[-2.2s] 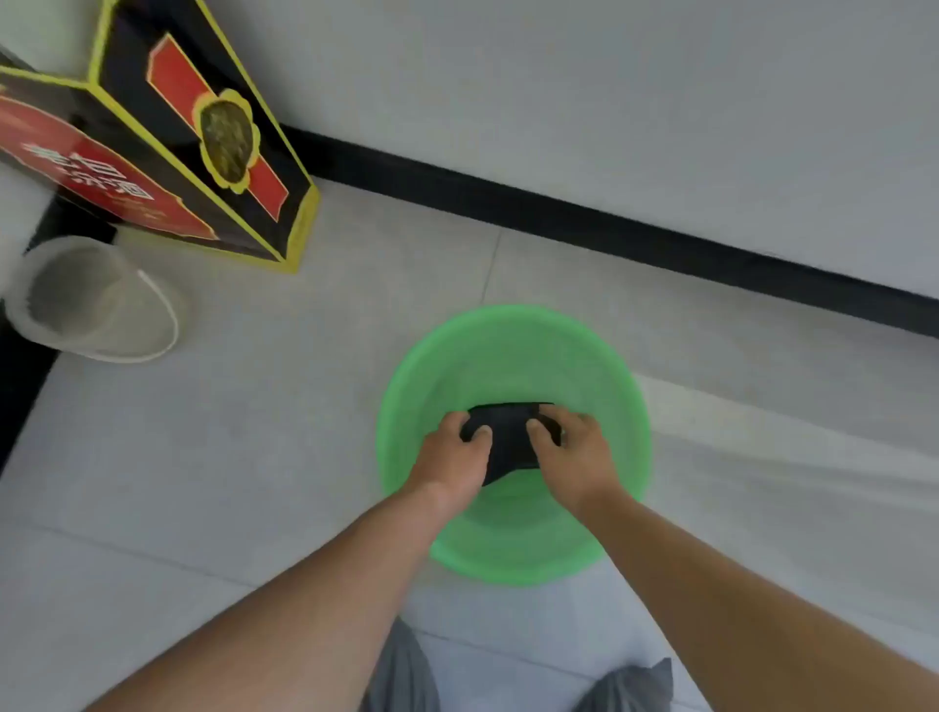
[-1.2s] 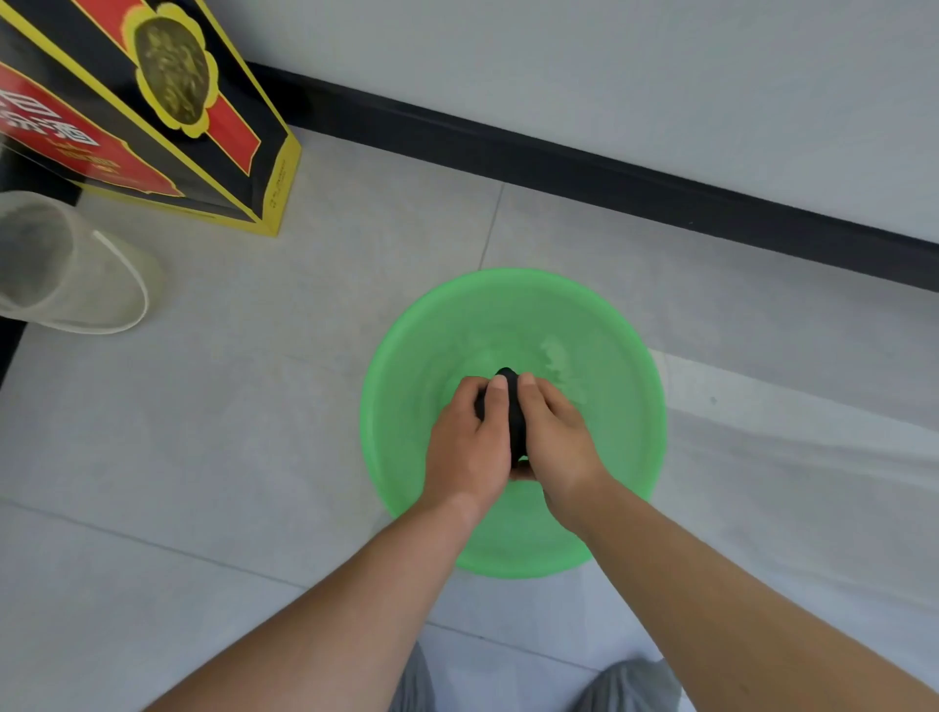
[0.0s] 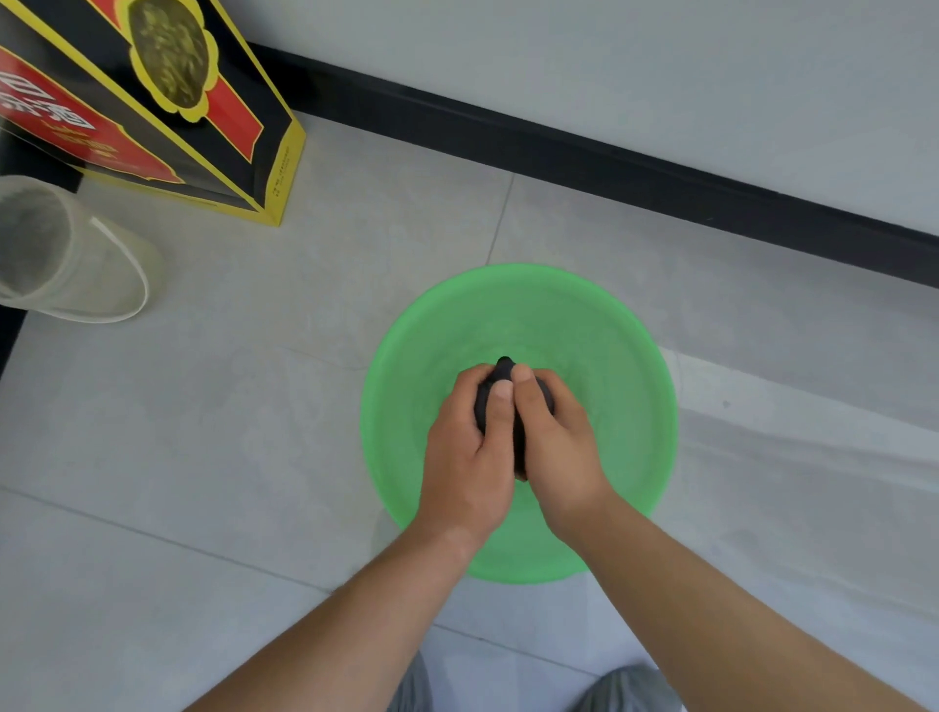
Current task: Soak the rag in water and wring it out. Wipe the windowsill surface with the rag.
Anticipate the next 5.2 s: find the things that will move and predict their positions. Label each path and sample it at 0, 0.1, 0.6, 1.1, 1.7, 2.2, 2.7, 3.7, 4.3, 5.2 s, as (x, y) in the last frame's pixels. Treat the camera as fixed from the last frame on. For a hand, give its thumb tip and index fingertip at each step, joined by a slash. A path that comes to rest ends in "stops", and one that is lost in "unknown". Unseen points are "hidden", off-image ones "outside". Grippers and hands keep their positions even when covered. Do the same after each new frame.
dark gray rag: (514, 408) (511, 400) (513, 397) (509, 419) (526, 446) hidden hidden hidden hidden hidden
left hand: (505, 382)/(514, 377) (500, 377)/(508, 400) (491, 362)/(497, 412) (490, 372)/(493, 409) (507, 430)/(491, 392) unknown
right hand: (512, 371)/(498, 390) (512, 372)/(499, 386) (515, 387)/(520, 404) (518, 383)/(513, 407) (560, 395)/(561, 357) unknown

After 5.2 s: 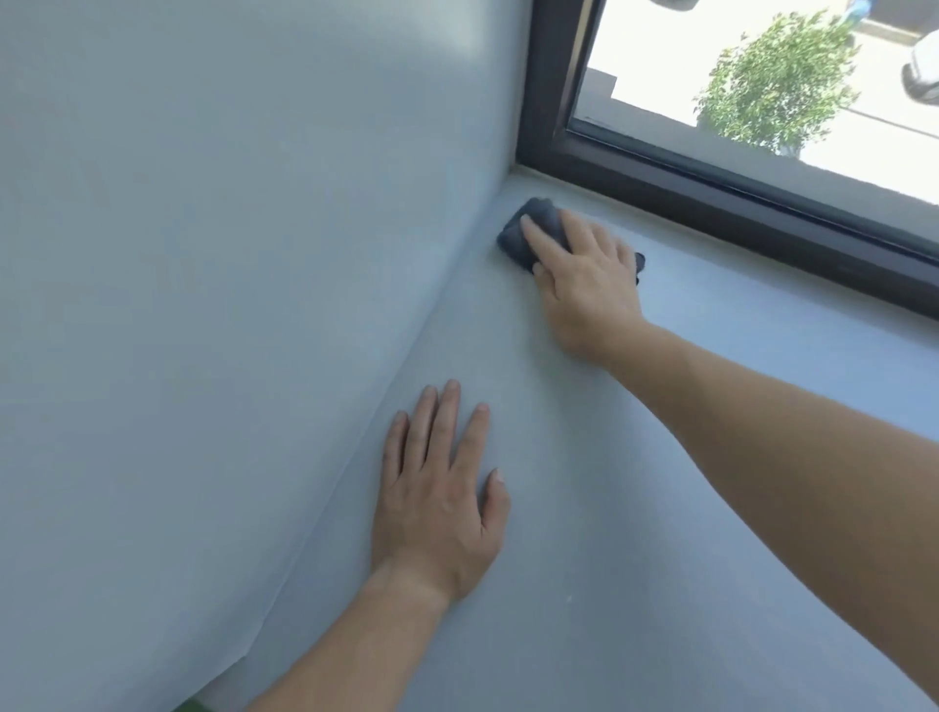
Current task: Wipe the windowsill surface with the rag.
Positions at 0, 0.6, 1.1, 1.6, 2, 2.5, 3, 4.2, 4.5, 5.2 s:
dark gray rag: (546, 236) (588, 223) (600, 279) (603, 295) (512, 290) (455, 364) (539, 326) (481, 424) (406, 468) (421, 524)
left hand: (491, 478)/(474, 411) (488, 471)/(471, 405) (490, 471)/(472, 406) (479, 475)/(459, 428) (472, 543)/(447, 471) (474, 545)/(447, 473) (474, 546)/(440, 479) (438, 664)/(412, 593) (439, 667)/(409, 595) (408, 671)/(375, 610)
right hand: (539, 265)/(526, 222) (586, 249)/(574, 205) (615, 304)/(583, 266) (601, 327)/(583, 278) (512, 323)/(492, 276) (478, 392)/(432, 356) (556, 353)/(525, 309) (498, 454)/(466, 402) (438, 498)/(389, 458) (449, 552)/(401, 516)

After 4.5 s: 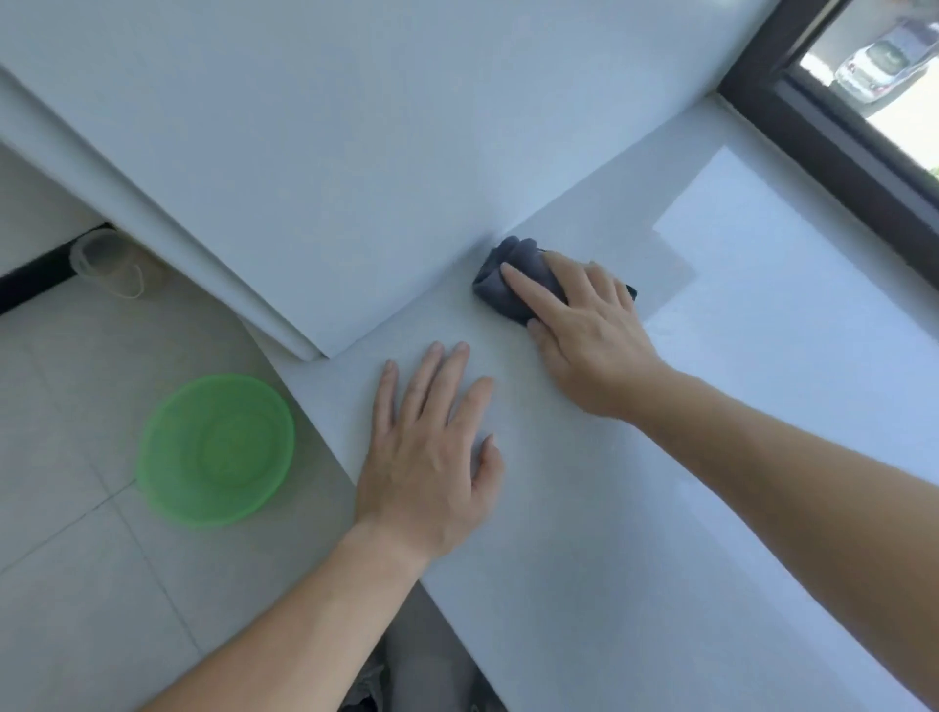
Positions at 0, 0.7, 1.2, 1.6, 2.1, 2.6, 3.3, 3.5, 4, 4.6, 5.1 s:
dark gray rag: (525, 280) (522, 326) (602, 353) (575, 296) (477, 327) (581, 388) (408, 410) (485, 315) (418, 347) (439, 379) (416, 445)
left hand: (485, 444)/(478, 385) (463, 429)/(452, 376) (456, 482)/(427, 421) (454, 483)/(425, 422) (485, 541)/(446, 475) (541, 607)/(499, 532) (542, 599)/(497, 528) (546, 599)/(499, 528) (544, 599)/(500, 526) (565, 623)/(510, 544) (562, 622)/(508, 547)
right hand: (540, 318)/(514, 267) (533, 361)/(506, 314) (617, 389)/(597, 339) (581, 324)/(565, 273) (492, 359)/(458, 311) (606, 419)/(569, 371) (446, 434)/(393, 402) (504, 341)/(468, 296) (434, 379)/(393, 341) (465, 395)/(416, 369) (453, 459)/(399, 453)

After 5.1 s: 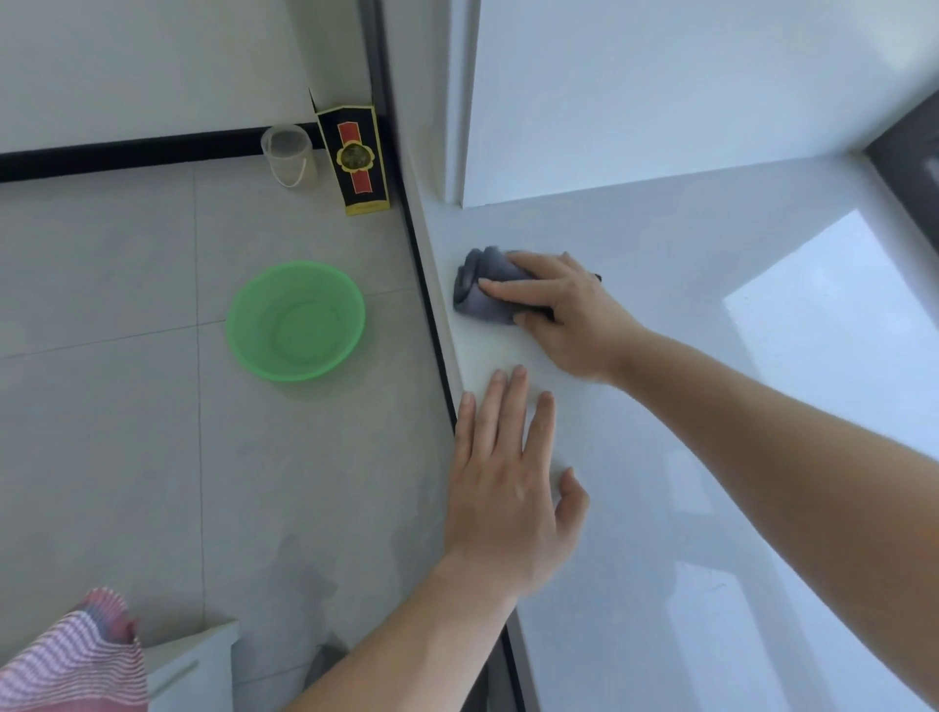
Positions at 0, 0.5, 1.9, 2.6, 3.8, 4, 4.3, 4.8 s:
dark gray rag: (502, 285) (569, 327) (930, 303) outside (891, 361) (802, 350) (807, 357) (776, 362)
left hand: (561, 471)/(539, 398) (548, 463)/(526, 413) (765, 343)/(768, 308) (767, 341)/(770, 302) (680, 330)/(703, 291) stops
right hand: (525, 310)/(485, 287) (592, 348)/(551, 323) (902, 311)/(922, 283) (920, 372)/outside (850, 375)/(893, 345) (787, 380)/(806, 332) (774, 386)/(813, 337) (745, 392)/(773, 343)

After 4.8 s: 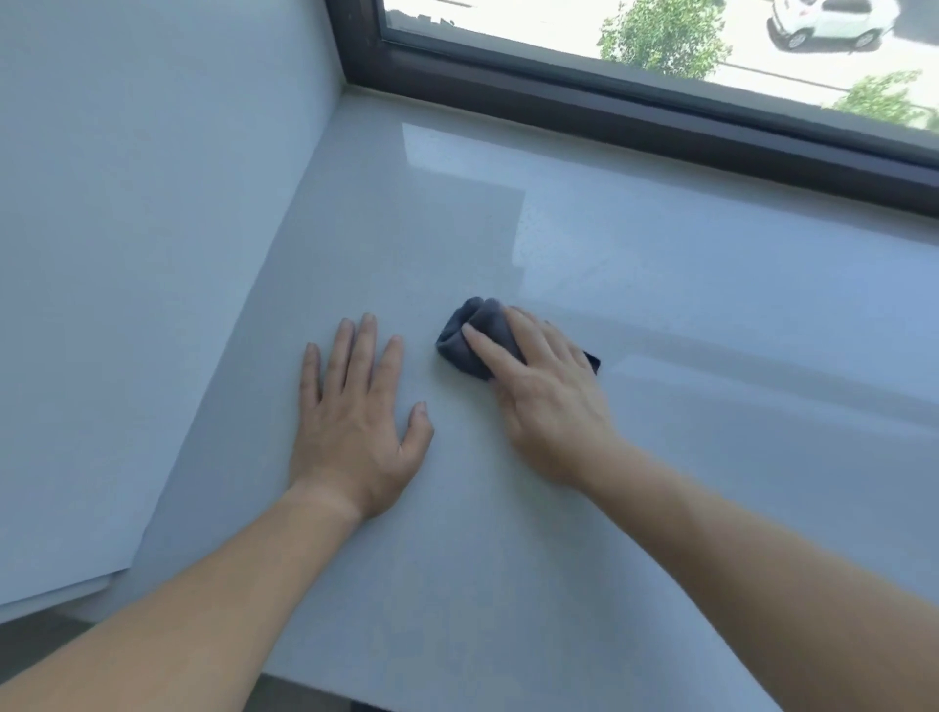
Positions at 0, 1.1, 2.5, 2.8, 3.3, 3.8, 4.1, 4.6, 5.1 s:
dark gray rag: (490, 339) (527, 381) (441, 626) (527, 594) (541, 616) (582, 529) (627, 408) (601, 406) (607, 314)
left hand: (416, 407)/(389, 341) (346, 525)/(345, 446) (383, 508)/(380, 460) (454, 496)/(448, 439) (458, 501)/(445, 443) (495, 452)/(491, 389) (498, 448)/(493, 388) (503, 450)/(494, 393) (542, 380)/(531, 350)
right hand: (501, 381)/(472, 329) (514, 417)/(516, 355) (455, 678)/(414, 621) (540, 653)/(515, 576) (555, 671)/(520, 605) (596, 575)/(565, 518) (619, 449)/(615, 386) (613, 447)/(586, 388) (622, 348)/(592, 303)

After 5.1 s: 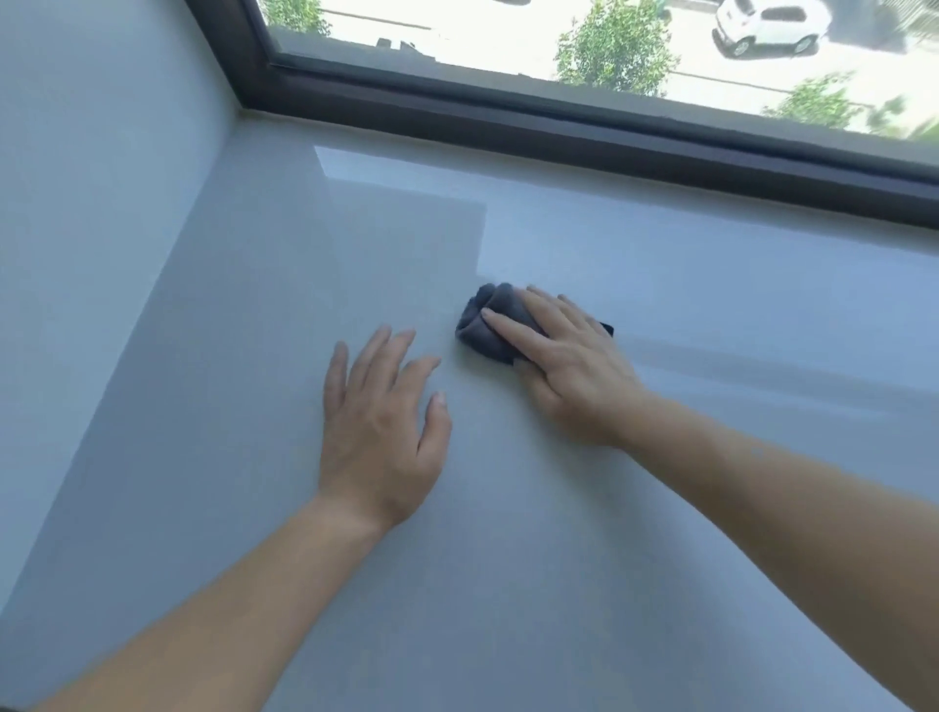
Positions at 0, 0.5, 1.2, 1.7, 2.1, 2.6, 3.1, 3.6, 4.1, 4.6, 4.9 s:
dark gray rag: (506, 323) (551, 205) (638, 197) (598, 268) (606, 317) (598, 392) (604, 412) (624, 416) (665, 459) (629, 608) outside
left hand: (432, 395)/(428, 364) (464, 331)/(447, 286) (463, 334)/(447, 290) (471, 327)/(450, 280) (508, 385)/(491, 336) (530, 420)/(503, 368) (533, 418)/(506, 366) (531, 441)/(506, 379) (496, 574)/(488, 492) (497, 588)/(487, 492) (502, 584)/(483, 494)
right hand: (524, 355)/(492, 313) (557, 231)/(544, 189) (632, 220)/(633, 179) (599, 299)/(589, 256) (610, 357)/(597, 305) (610, 436)/(584, 383) (623, 452)/(599, 395) (636, 458)/(614, 402) (658, 501)/(652, 439) (625, 671)/(621, 589) outside/(573, 695)

